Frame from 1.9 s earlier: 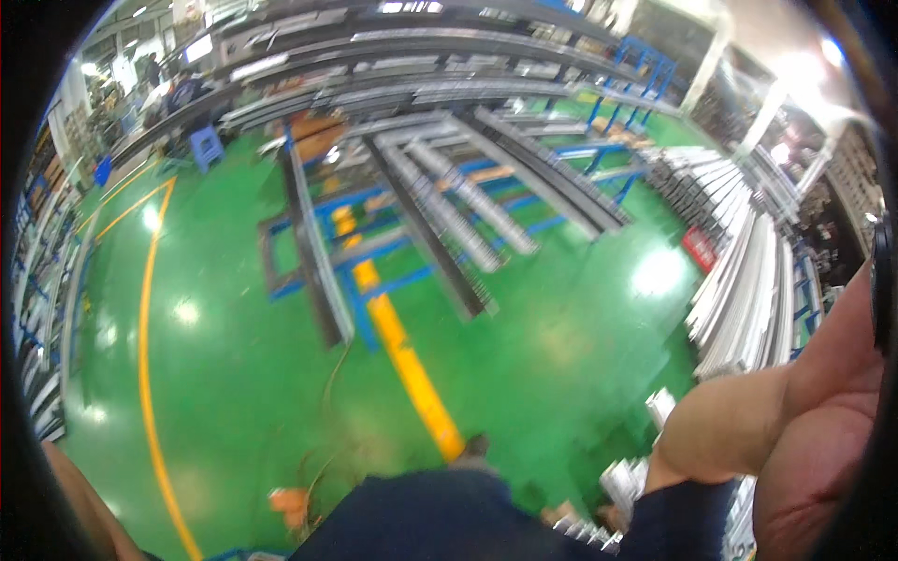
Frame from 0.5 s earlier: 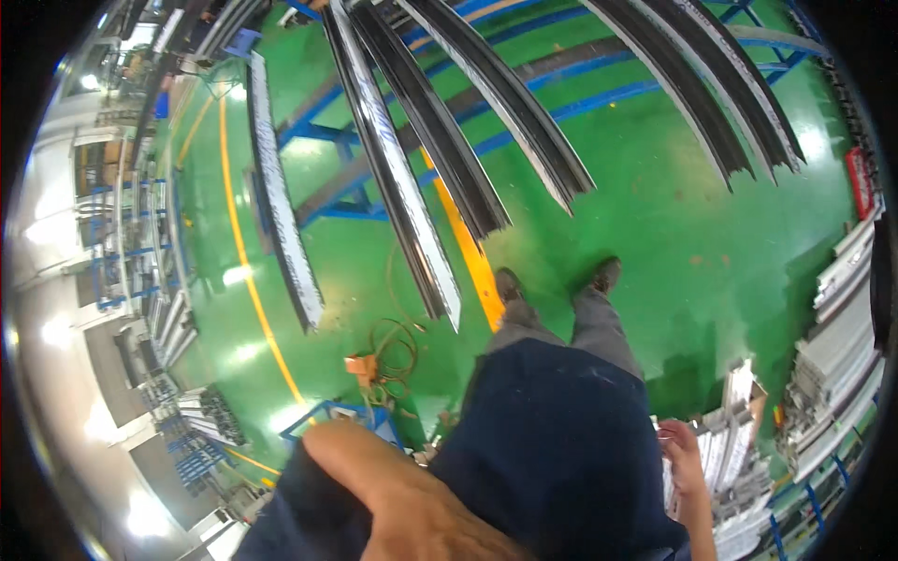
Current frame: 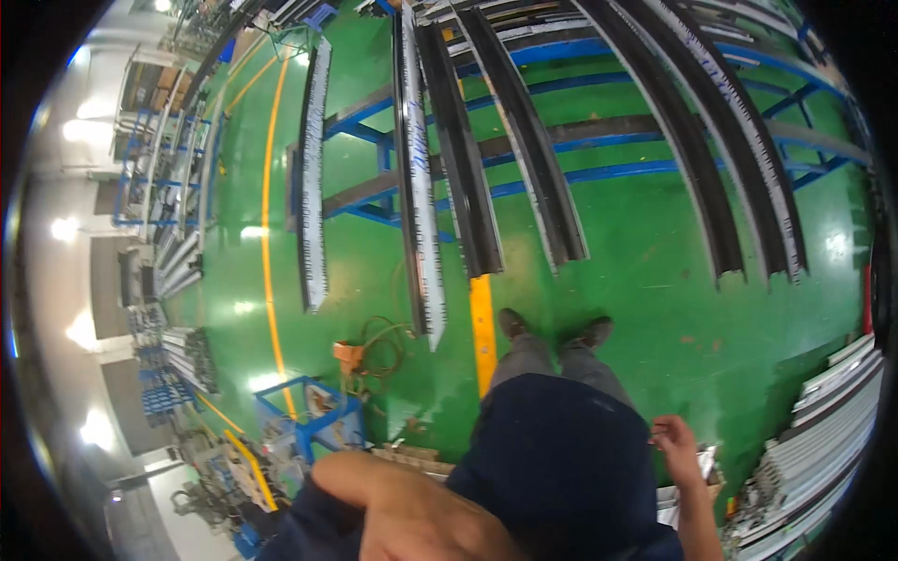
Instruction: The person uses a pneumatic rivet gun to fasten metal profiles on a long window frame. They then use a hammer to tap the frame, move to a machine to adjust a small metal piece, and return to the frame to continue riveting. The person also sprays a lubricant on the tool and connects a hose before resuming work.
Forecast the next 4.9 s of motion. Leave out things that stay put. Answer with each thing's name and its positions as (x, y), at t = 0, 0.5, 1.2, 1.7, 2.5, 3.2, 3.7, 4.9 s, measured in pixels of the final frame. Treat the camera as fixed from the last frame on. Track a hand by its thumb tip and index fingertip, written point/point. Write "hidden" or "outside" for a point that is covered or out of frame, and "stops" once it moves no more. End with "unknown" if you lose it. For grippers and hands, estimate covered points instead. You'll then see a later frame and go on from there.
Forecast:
long black metal profile: (312, 175) (312, 175) (312, 175) (312, 175) (312, 175) (328, 194) (323, 210) (592, 134)
left hand: outside (429, 392)/(466, 396) (464, 410)/(477, 419) (504, 435)/(495, 433) (421, 449)/(427, 450) (345, 286)/(346, 278) (335, 237)/(352, 229) (577, 80)/(594, 110)
right hand: (656, 439)/(656, 423) (647, 395)/(650, 386) (632, 348)/(639, 338) (473, 329)/(473, 311) (384, 307)/(396, 288) (353, 259)/(376, 243) (375, 311)/(402, 300) (629, 323)/(640, 335)

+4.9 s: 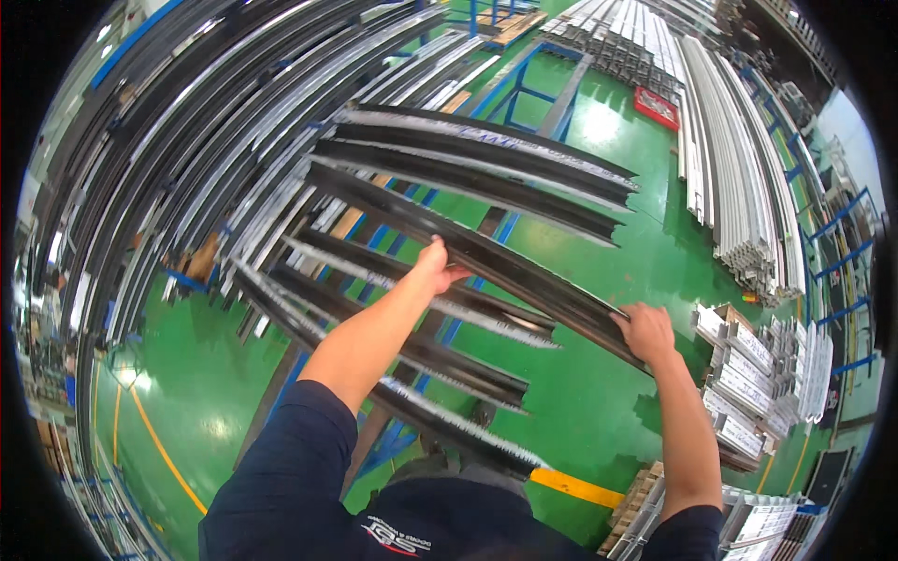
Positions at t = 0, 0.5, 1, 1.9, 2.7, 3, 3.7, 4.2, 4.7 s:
long black metal profile: (484, 257) (472, 226) (466, 206) (466, 206) (466, 206) (466, 206) (466, 206) (466, 206) hidden
long black metal profile: (386, 390) (386, 390) (386, 390) (354, 364) (390, 347) stops
short black metal profile with white film: (407, 346) (407, 346) (407, 346) (398, 359) (344, 433) (334, 432) (320, 455) (321, 456) hidden
short black metal profile with white film: (407, 280) (407, 280) (407, 280) (407, 280) (416, 277) (428, 280) (328, 425) (366, 524) hidden
left hand: (436, 231)/(459, 242) (463, 218)/(450, 225) (357, 413)/(332, 404) (427, 375)/(428, 386) (322, 424)/(323, 425) (316, 424)/(322, 427) (311, 444)/(311, 446) (288, 443)/(258, 424) outside/(557, 559)
right hand: (615, 316)/(623, 314) (592, 272)/(601, 274) (490, 396)/(483, 354) (531, 453)/(535, 406) (457, 309)/(466, 262) (469, 312)/(483, 279) (368, 454)/(374, 423) (413, 551)/(456, 537) outside

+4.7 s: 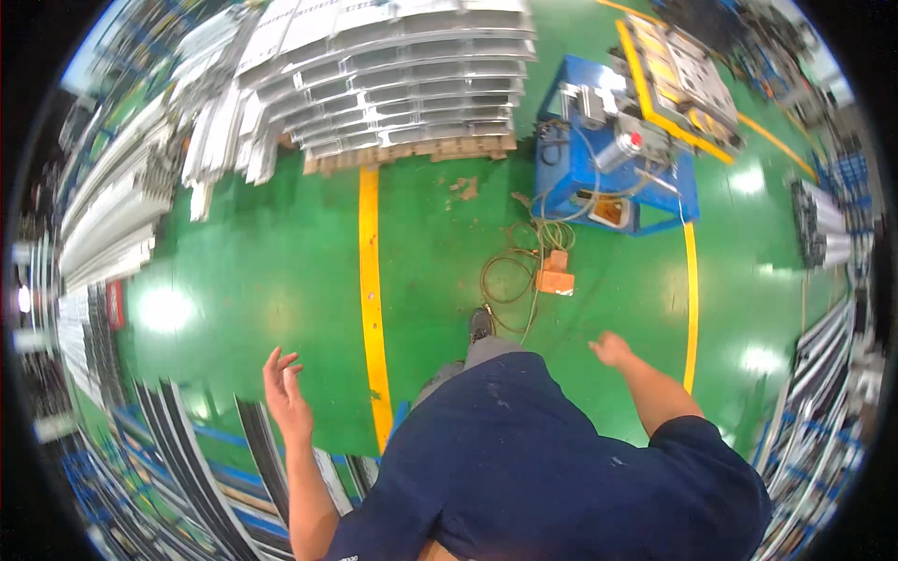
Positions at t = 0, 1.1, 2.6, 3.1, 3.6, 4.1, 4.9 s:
spray can with red cap: (617, 151) (617, 151) (617, 151) (634, 166) (649, 180) (662, 194) (686, 78)
clear air hose: (536, 273) (536, 273) (590, 330) (632, 191) (585, 134) (541, 120) (536, 145)
left hand: (288, 369)/(280, 350) (497, 122)/(497, 109) unknown
right hand: (588, 344)/(600, 342) (510, 288)/(505, 297) (591, 392)/(575, 411) (628, 170)/(635, 166) (607, 238)/(600, 256) (631, 186)/(642, 218) (665, 160)/(698, 194)

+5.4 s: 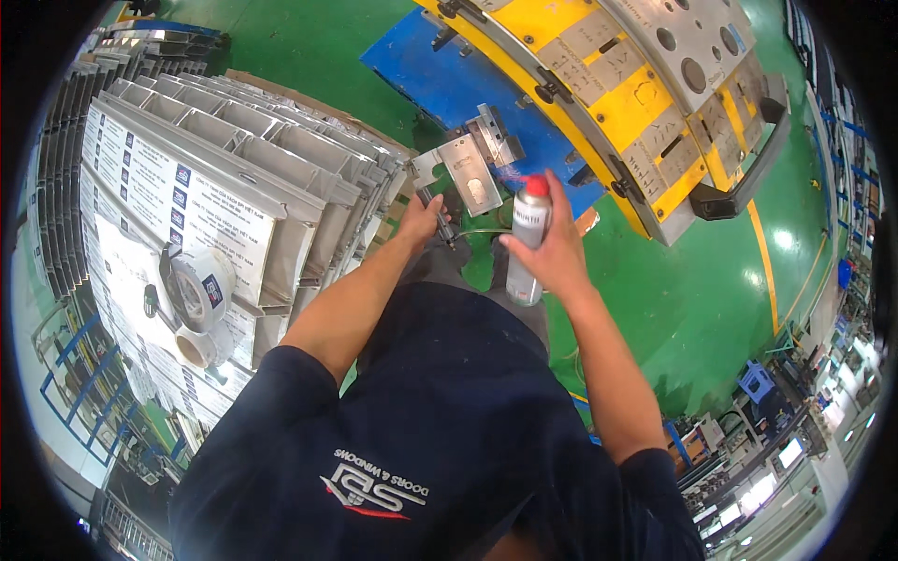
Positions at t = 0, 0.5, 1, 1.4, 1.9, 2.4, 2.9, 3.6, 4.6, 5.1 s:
spray can with red cap: (528, 238) (527, 197) (527, 192) (522, 179) (516, 165) (521, 183) (523, 213) hidden (603, 184) (603, 184)
pneumatic rivet gun: (432, 201) (434, 199) (436, 197) (435, 193) (435, 195) (437, 193) (438, 197) (462, 171) (451, 168) (450, 155)
clear air hose: (484, 231) (484, 231) (484, 231) hidden hidden hidden hidden hidden (532, 281) (545, 315)
left hand: (442, 195)/(439, 196) (444, 198)/(441, 197) (443, 199)/(442, 198) (443, 200)/(442, 200) (444, 201)/(442, 199) (443, 200)/(441, 198) (446, 202)/(446, 201) (461, 160)/(467, 167) (457, 166)/(459, 174) (464, 154)/(464, 163)
right hand: (511, 238)/(549, 178) (514, 179)/(544, 130) (515, 173)/(537, 125) (510, 163)/(534, 120) (502, 149)/(523, 102) (509, 167)/(535, 121) (511, 229)/(545, 177) (576, 199)/(609, 188) (457, 254)/(465, 240) (547, 338)/(553, 338)

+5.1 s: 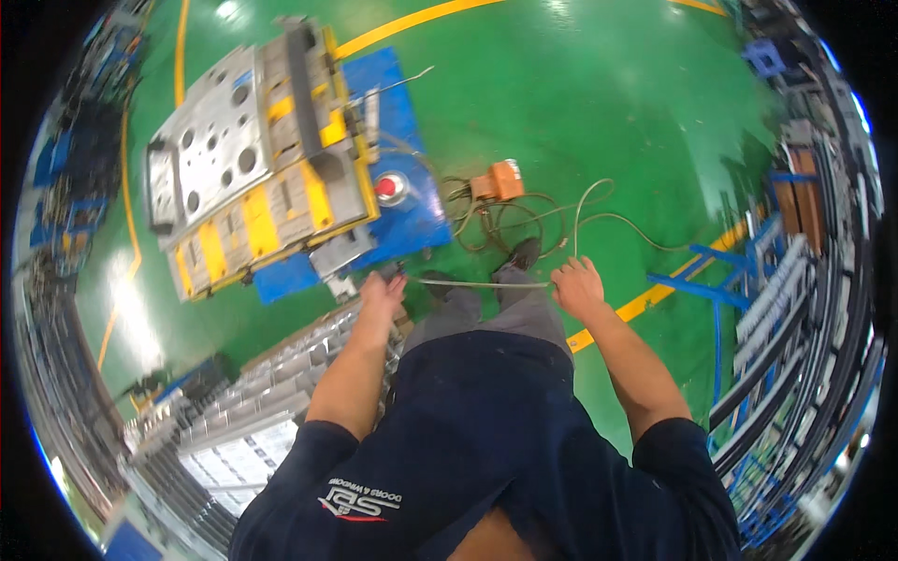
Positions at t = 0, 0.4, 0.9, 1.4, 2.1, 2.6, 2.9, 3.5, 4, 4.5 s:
clear air hose: (519, 285) (592, 298) (621, 182) (564, 218) (580, 311) (559, 361) (633, 300) (616, 328) (569, 355) (466, 335)
left hand: (371, 267)/(383, 268) (370, 265)/(367, 270) (602, 298)/(581, 244) (597, 274)/(576, 238) (557, 360)/(540, 355) (461, 363)/(403, 280) (764, 452)/(772, 376) unknown
right hand: (552, 292)/(556, 285) (527, 339)/(519, 326) (493, 322)/(470, 309) (609, 371)/(599, 320) (620, 260)/(638, 264) (697, 225)/(701, 245) (667, 262)/(677, 275) (666, 274)/(673, 281) (590, 343)/(584, 332) (567, 268)/(566, 264)

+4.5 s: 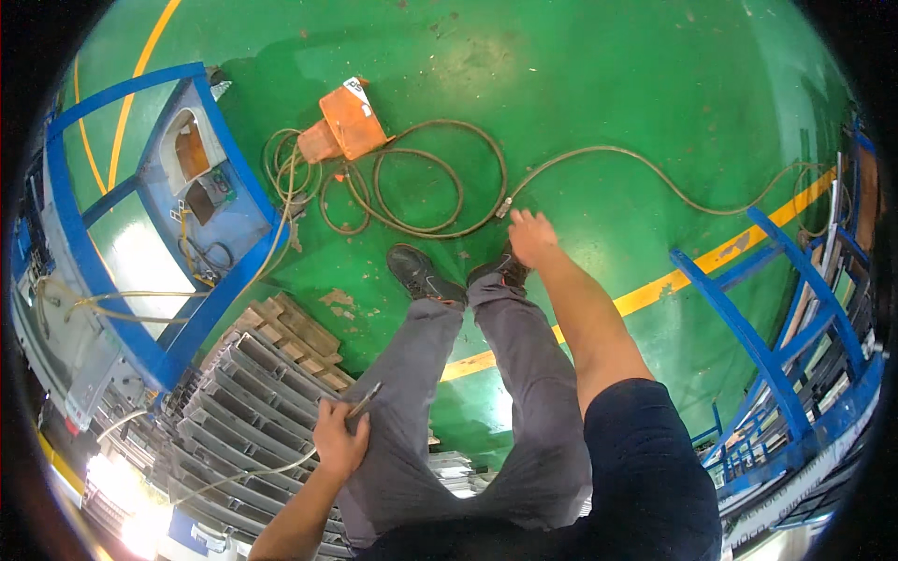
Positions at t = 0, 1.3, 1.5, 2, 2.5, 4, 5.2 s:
pneumatic rivet gun: (158, 407) (158, 407) (158, 407) (158, 407) (158, 407) (153, 419) (514, 528)
clear air hose: (253, 474) hidden hidden hidden (235, 490) (307, 396) (502, 508)
brownish air supply hose with coupler: (610, 149) hidden hidden (783, 540) (811, 256) (657, 215) (657, 215)

